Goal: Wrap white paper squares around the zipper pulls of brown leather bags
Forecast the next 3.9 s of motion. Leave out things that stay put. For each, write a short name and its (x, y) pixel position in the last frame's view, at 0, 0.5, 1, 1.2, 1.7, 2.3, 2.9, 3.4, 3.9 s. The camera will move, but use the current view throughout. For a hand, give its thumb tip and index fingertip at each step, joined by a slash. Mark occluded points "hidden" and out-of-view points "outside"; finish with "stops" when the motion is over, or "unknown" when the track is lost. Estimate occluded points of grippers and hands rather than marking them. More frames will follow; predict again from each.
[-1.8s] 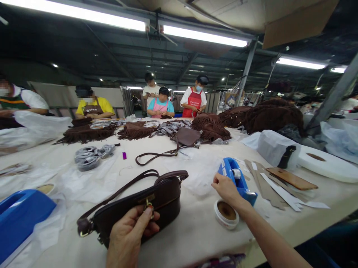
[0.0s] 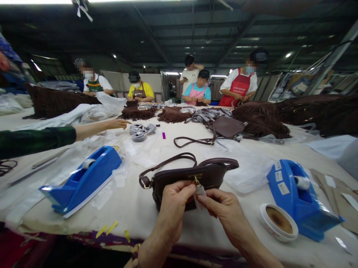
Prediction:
white paper square: (200, 194) (196, 185) (197, 183) (196, 182) (196, 187) (195, 181) (200, 187) (195, 181) (197, 179)
left hand: (197, 185)/(201, 186) (196, 187)/(196, 181) (198, 188)/(198, 181) (196, 188)/(199, 184) (193, 181)/(197, 188) (196, 179)/(196, 183) (202, 180)/(200, 184) (199, 182)/(201, 184) (196, 185)/(198, 177)
right hand: (197, 196)/(197, 201) (197, 188)/(194, 191) (202, 180)/(197, 184) (201, 178)/(197, 181) (200, 179)/(195, 182) (201, 176)/(197, 180) (200, 176)/(201, 185) (201, 180)/(203, 185) (202, 178)/(206, 180)

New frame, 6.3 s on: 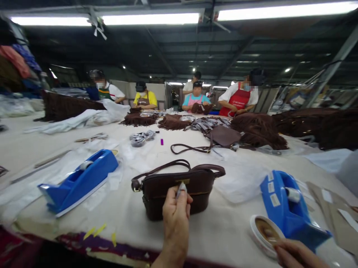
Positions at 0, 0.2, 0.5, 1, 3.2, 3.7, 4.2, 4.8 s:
brown leather handbag with strap: (178, 190) (177, 191) (173, 191) (170, 192) (175, 199) (176, 202) (177, 205) (175, 202)
white paper square: (182, 190) (183, 192) (184, 194) (184, 198) (184, 207) (182, 211) (180, 208) (177, 206)
left hand: (183, 188)/(186, 195) (184, 191)/(187, 197) (183, 193)/(188, 195) (181, 200)/(177, 189) (180, 203)/(179, 208) (178, 204)/(174, 211) (174, 210)/(176, 202) (175, 218)/(179, 202)

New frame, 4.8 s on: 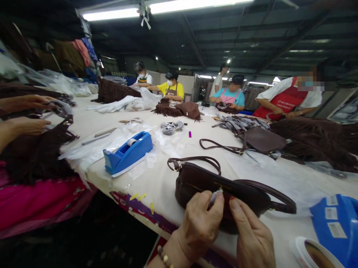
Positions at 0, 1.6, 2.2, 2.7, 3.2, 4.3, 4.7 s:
brown leather handbag with strap: (219, 194) hidden hidden (214, 183) stops
white paper square: (216, 197) (233, 183) stops
white paper square: hidden hidden hidden (255, 227) (196, 215) (190, 217) (190, 209)
right hand: (227, 202)/(220, 195) (282, 202)/(285, 202) (294, 202)/(298, 202) (247, 229)/(245, 232) (199, 213)/(195, 219) (189, 220)/(191, 226) (191, 208)/(190, 212)

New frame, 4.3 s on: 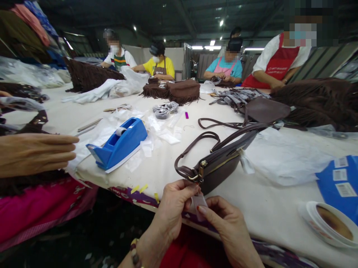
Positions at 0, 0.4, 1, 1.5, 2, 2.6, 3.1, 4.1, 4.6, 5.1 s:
brown leather handbag with strap: (221, 165) (220, 164) (220, 163) (218, 161) (218, 160) (219, 162) (219, 161) (217, 158) stops
white paper square: (199, 205) (199, 196) (199, 192) (198, 189) (195, 185) (195, 194) (198, 191) (196, 183) (196, 189) (194, 192)
left hand: (200, 187)/(201, 190) (190, 183)/(194, 193) (196, 189)/(200, 194) (200, 184)/(199, 186) (199, 182)/(200, 183) (197, 182)/(196, 185) (201, 187)/(201, 190) (196, 189)/(199, 182) (199, 188)/(199, 189) (200, 195)/(202, 190)
right hand: (199, 207)/(201, 213) (199, 196)/(198, 199) (201, 189)/(198, 190) (200, 186)/(199, 189) (202, 197)/(197, 184) (198, 187)/(198, 190) (202, 187)/(206, 193) (199, 183)/(200, 185) (199, 184)/(200, 191) (198, 186)/(196, 191)

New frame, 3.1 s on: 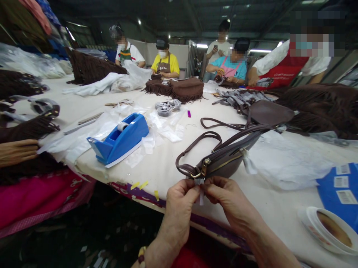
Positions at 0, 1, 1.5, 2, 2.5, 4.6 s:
white paper square: (200, 191) (197, 183) (198, 188) (195, 192) (195, 187) (195, 191)
left hand: (203, 186)/(204, 189) (198, 188)/(201, 182) (200, 188)/(201, 188) (202, 194)/(204, 190) (199, 186)/(204, 187) (197, 188)/(201, 190)
right hand: (205, 187)/(208, 193) (201, 183)/(202, 185) (201, 183)/(202, 190) (201, 185)/(198, 190) (198, 185)/(195, 187) (231, 219)/(228, 228)

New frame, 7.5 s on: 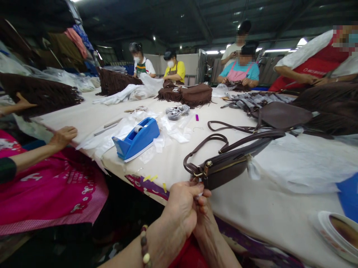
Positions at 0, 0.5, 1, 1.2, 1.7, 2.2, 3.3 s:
white paper square: (199, 193) (198, 192) (196, 189) (196, 189) (196, 181) stops
left hand: (204, 187)/(203, 183) (202, 183)/(197, 181) (199, 182)/(201, 184) (195, 185)/(198, 182) (194, 186)/(198, 179) (196, 181)/(197, 187) (198, 181)/(193, 180)

